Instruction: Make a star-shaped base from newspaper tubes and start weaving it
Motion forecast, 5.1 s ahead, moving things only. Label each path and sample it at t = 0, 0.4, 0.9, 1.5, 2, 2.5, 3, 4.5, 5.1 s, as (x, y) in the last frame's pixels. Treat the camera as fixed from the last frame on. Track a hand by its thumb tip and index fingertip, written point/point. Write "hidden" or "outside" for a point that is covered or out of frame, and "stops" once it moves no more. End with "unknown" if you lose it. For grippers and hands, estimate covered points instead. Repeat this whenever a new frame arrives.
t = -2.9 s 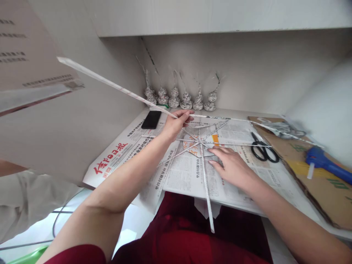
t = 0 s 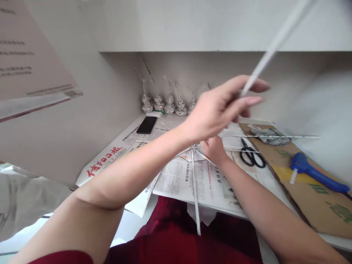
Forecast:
long bent newspaper tube: (250, 82) (244, 119) (249, 122) (244, 125) (236, 124) (239, 125) (247, 124) (270, 123) (271, 129)
long printed newspaper tube: (259, 136) (255, 136) (255, 136) (255, 136) (247, 135) (252, 134) (249, 132) (230, 138) (189, 117)
left hand: (257, 98)/(268, 88) (197, 127)/(201, 127) (194, 134)/(193, 131) (189, 136)/(190, 137) (183, 145)/(183, 146) (187, 142)/(187, 143) (186, 142)/(188, 143) (183, 113)/(182, 115) (162, 106)/(167, 108)
right hand: (198, 136)/(199, 133) (205, 125)/(201, 135) (214, 119)/(208, 126) (212, 123)/(206, 130) (202, 131)/(201, 136) (198, 133)/(199, 136) (196, 135)/(199, 137) (206, 125)/(207, 128) (203, 131)/(203, 133)

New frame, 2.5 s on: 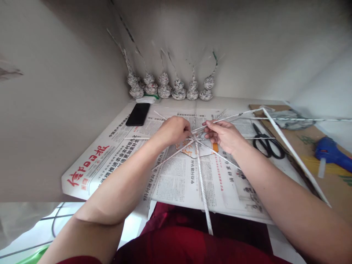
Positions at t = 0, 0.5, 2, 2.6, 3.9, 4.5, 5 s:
long bent newspaper tube: (262, 109) (275, 106) (328, 101) (315, 111) outside outside outside
long printed newspaper tube: (272, 119) (269, 116) (246, 126) (191, 101) (199, 105) (194, 107) (193, 107)
left hand: (189, 133)/(189, 135) (188, 133)/(190, 134) (184, 95)/(182, 99) (153, 87)/(160, 90) (205, 117)/(217, 110) (210, 122)/(216, 121) (211, 124)/(216, 120)
right hand: (204, 121)/(205, 125) (201, 125)/(204, 126) (216, 111)/(216, 114) (210, 118)/(209, 122) (227, 102)/(225, 109) (252, 117)/(247, 117) (238, 129)/(238, 122)

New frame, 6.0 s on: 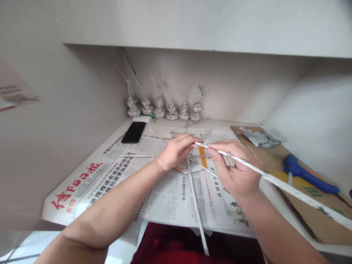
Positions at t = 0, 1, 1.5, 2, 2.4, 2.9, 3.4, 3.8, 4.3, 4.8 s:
long bent newspaper tube: (267, 176) (237, 175) (267, 204) (239, 193) stops
long printed newspaper tube: (184, 128) (193, 128) (199, 131) (196, 130) (192, 131) (188, 131) (188, 131) (187, 131) (187, 131) (182, 130)
blue hot glue gun: (300, 170) (300, 170) (300, 170) (301, 171) (304, 167) (273, 179) (272, 181) (261, 182) (260, 184) (277, 188)
left hand: (198, 147)/(203, 143) (201, 144)/(207, 141) (199, 143)/(201, 141) (201, 144)/(202, 143) (204, 151)/(207, 149) (206, 153)/(210, 152) (206, 154)/(210, 153) (206, 155)/(211, 152) (205, 157)/(210, 152) (205, 157)/(208, 155)
right hand: (210, 152)/(208, 148) (203, 137)/(202, 139) (206, 149)/(197, 153) (307, 183)/(307, 168) (293, 176)/(279, 172) (265, 196)/(257, 200) (256, 196)/(257, 206) (254, 197)/(248, 200) (254, 200)/(250, 200) (269, 199)/(272, 208)

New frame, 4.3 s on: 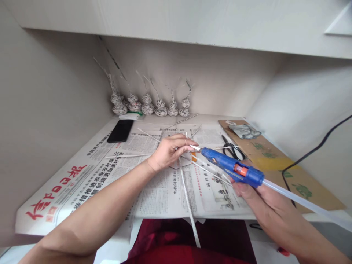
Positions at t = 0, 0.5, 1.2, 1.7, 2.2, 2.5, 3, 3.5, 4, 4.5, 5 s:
long bent newspaper tube: (223, 180) (223, 180) (223, 180) (223, 180) (243, 196) (250, 162) (227, 158) (220, 160) (211, 160) (207, 161) (227, 175)
blue hot glue gun: (235, 167) (247, 167) (283, 161) (279, 161) stops
left hand: (193, 150)/(198, 145) (193, 150)/(196, 148) (194, 150)/(197, 146) (194, 147)/(198, 145) (192, 146)/(199, 142) (193, 146)/(199, 142) (193, 148)/(199, 143) (195, 153)/(201, 148) (197, 157)/(202, 152) (198, 156)/(199, 155) (196, 154)/(197, 156)
right hand: (237, 185)/(234, 185) (249, 182)/(252, 191) (277, 163)/(284, 159) (254, 159)/(252, 157) (205, 149)/(203, 150) (244, 165)/(235, 157) (236, 164)/(231, 160) (230, 168)/(224, 162) (217, 165)/(215, 165) (212, 164)/(210, 166) (214, 168)/(211, 166)

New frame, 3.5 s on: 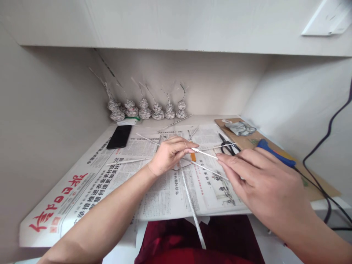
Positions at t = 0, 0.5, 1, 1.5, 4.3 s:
long bent newspaper tube: (217, 158) (208, 158) (204, 159) (224, 171) (234, 198)
left hand: (193, 153)/(198, 147) (196, 156)/(200, 151) (196, 155)/(197, 154) (195, 154)/(195, 156) unknown
right hand: (226, 164)/(221, 159) (215, 163)/(213, 163) (210, 162)/(208, 164) (212, 165)/(209, 164) (212, 137)/(200, 155)

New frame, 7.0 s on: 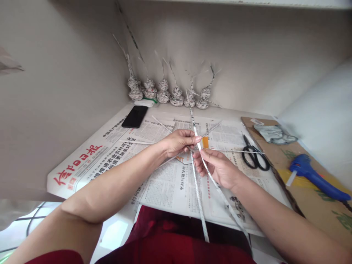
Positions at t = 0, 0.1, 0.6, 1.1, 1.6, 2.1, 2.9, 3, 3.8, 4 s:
long bent newspaper tube: (218, 191) (218, 190) (215, 189) (241, 174) (229, 118) (220, 122) (245, 130) (242, 132) (234, 129) (234, 130)
long printed newspaper tube: (190, 109) (189, 108) (190, 112) (176, 121) (175, 116) (178, 129) (227, 121) (222, 124) (237, 127) (238, 127)
left hand: (205, 138)/(195, 142) (205, 138)/(196, 142) (205, 135)/(197, 143) (182, 114)/(184, 122) (170, 120)/(169, 128) (165, 138)/(162, 141) (182, 134)/(182, 129) (184, 134)/(184, 129) (186, 140)/(190, 134) (186, 140)/(190, 136)
right hand: (200, 150)/(195, 157) (199, 152)/(194, 158) (199, 153)/(192, 159) (210, 158)/(205, 153) (223, 120)/(222, 117) (219, 121)/(225, 109) (248, 120)/(257, 116) (242, 122)/(249, 116) (199, 136)/(194, 135) (199, 135)/(194, 135)

